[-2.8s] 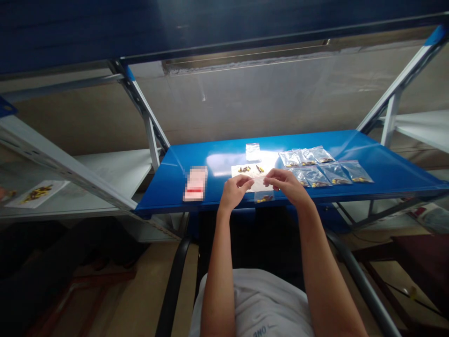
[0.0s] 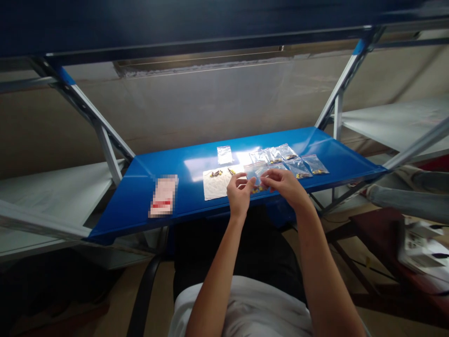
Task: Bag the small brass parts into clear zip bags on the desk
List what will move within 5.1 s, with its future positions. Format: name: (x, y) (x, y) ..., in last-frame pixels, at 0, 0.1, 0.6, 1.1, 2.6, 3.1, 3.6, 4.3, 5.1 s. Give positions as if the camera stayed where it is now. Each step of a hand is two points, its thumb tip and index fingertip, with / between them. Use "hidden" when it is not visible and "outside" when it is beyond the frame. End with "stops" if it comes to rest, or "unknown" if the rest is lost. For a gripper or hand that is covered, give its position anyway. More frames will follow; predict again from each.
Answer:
clear zip bag: (257, 181) (268, 172) (330, 149) (337, 159) (326, 166) stops
clear zip bag: (224, 154) (224, 154) (224, 154) (224, 154) (223, 159) (219, 184) (220, 184) (213, 187) (214, 187)
left hand: (256, 176)/(248, 175) (268, 170)/(258, 167) (327, 158)/(329, 156) (338, 168)/(338, 167) (216, 162)/(215, 163) (212, 184)/(216, 180) (218, 187)/(210, 176) stops
right hand: (259, 179)/(260, 180) (269, 171)/(273, 168) (332, 152)/(335, 148) unknown

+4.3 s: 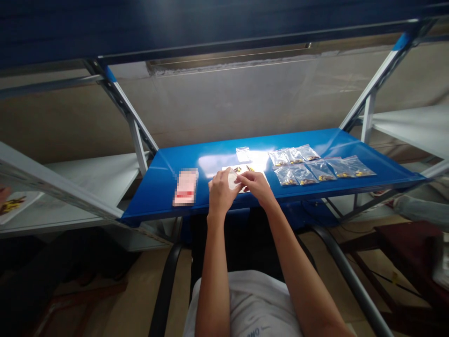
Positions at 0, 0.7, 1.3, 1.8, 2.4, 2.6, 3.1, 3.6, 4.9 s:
right hand: (237, 177)/(236, 183) (253, 168)/(252, 169) (249, 170)/(248, 171) (238, 175)/(237, 177) (247, 164)/(248, 165) (247, 165)/(247, 167) (234, 171)/(233, 171) stops

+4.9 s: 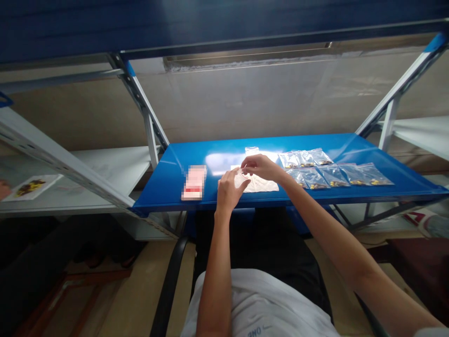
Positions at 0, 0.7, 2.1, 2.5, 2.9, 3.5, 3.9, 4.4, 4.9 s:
right hand: (243, 170)/(243, 171) (247, 168)/(245, 168) (262, 169)/(262, 170) (262, 170)/(263, 173) (249, 172)/(248, 173) (261, 169)/(261, 170) (263, 168)/(261, 170) (245, 169)/(244, 173) (260, 168)/(259, 168)

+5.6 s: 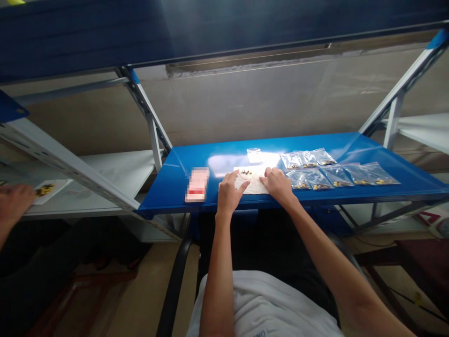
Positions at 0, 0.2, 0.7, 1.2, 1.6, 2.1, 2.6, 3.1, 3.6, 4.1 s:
clear zip bag: (241, 183) (240, 182) (243, 182) (243, 183) (248, 185) stops
left hand: (249, 181)/(241, 170) (249, 181)/(242, 170) (252, 182)/(244, 171) (252, 181)/(243, 169) (243, 173)/(242, 175) (243, 174)/(243, 176) (243, 173)/(244, 176) (245, 175)/(246, 178) (247, 175)/(247, 177) (249, 177)/(249, 178)
right hand: (262, 177)/(265, 176) (263, 178)/(265, 178) (247, 173)/(247, 177) (247, 178)/(248, 183) (254, 174)/(256, 171) (255, 176)/(257, 173) (255, 176)/(255, 178) (252, 178)/(252, 179) (249, 178)/(253, 181) (248, 179)/(251, 182)

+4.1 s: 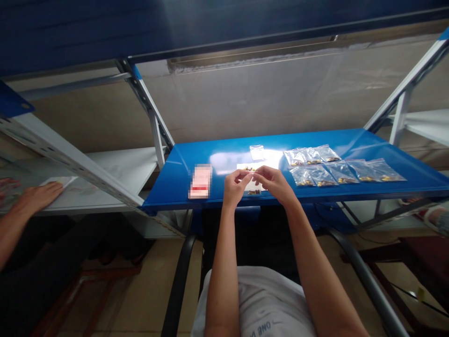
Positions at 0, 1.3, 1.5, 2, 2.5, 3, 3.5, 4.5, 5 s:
clear zip bag: (253, 184) (261, 183) (269, 179) (320, 168) (356, 142) (354, 147) (345, 151) stops
clear zip bag: (257, 153) (257, 153) (257, 153) (257, 153) (257, 153) (257, 153) (257, 152) (253, 175) (253, 176)
left hand: (253, 173)/(253, 174) (261, 173)/(261, 173) (263, 169)/(264, 168) (309, 166)/(301, 164) (347, 147)/(353, 147) (337, 146)/(346, 146) (253, 151)/(250, 150) (248, 176)/(245, 171) (255, 180)/(245, 169)
right hand: (252, 175)/(255, 178) (260, 170)/(262, 175) (268, 167)/(269, 168) (314, 163)/(318, 161) (359, 144)/(356, 143) (358, 150)/(353, 149) (270, 152)/(267, 149) (262, 166)/(265, 164) (262, 165)/(267, 171)

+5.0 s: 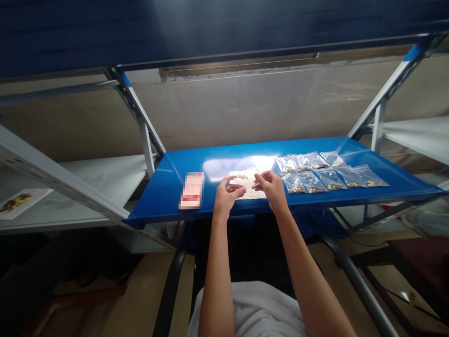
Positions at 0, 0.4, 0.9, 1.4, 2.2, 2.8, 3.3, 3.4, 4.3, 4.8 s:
clear zip bag: (246, 184) (242, 185) (240, 186) (238, 187) stops
right hand: (254, 173)/(260, 179) (249, 176)/(254, 181) (242, 183)/(242, 191) (246, 180)/(245, 183) (250, 177)/(248, 179) (238, 176)/(238, 179) (239, 176)/(236, 177) (240, 174)/(236, 176) (243, 178)/(244, 176) (242, 176)/(239, 175)

